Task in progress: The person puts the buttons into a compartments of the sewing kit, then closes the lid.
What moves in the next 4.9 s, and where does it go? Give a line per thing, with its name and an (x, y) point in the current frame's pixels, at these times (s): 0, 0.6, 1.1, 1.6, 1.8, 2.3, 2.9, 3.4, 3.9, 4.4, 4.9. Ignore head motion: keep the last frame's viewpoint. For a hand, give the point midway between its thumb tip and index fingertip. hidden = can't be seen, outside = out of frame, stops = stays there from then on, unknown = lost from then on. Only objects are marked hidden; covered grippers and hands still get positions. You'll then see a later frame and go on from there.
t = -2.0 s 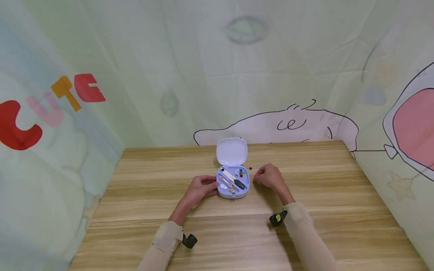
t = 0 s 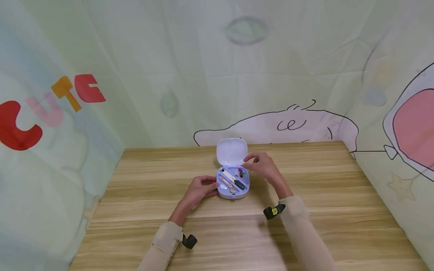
black button: hidden hidden hidden (251, 169) (251, 169) (251, 170) (251, 170) (251, 172) (250, 173) (247, 166) (240, 167)
right hand: (235, 163) (241, 163) (241, 166) (242, 169) (242, 169) (243, 169) (243, 170) (243, 171) (243, 170) (239, 164) (233, 165)

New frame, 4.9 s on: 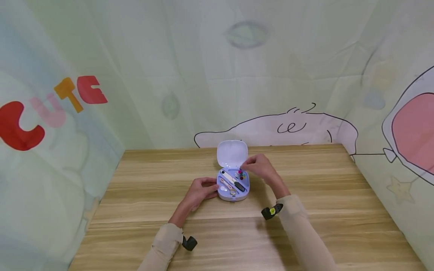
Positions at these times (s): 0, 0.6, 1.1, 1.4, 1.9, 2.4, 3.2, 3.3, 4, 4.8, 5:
white hinged sewing kit lid: (232, 154) (232, 154) (232, 154) (232, 154) (232, 154) (233, 153) (233, 155) (232, 155) (232, 157) (233, 161) (233, 162)
right hand: (234, 166) (232, 163) (234, 160) (237, 158) (239, 155) (239, 150) (239, 150) (238, 150) (238, 153) (239, 159) (240, 160)

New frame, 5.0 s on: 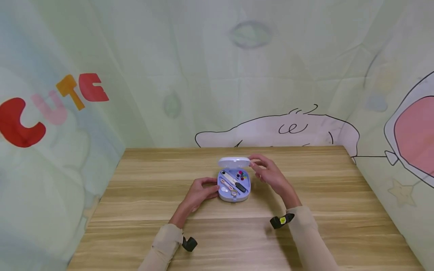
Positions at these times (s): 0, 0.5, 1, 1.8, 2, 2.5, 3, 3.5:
white hinged sewing kit lid: (234, 163) (234, 165) (234, 169) (233, 178) stops
right hand: (241, 160) (241, 164) (240, 167) (237, 178) stops

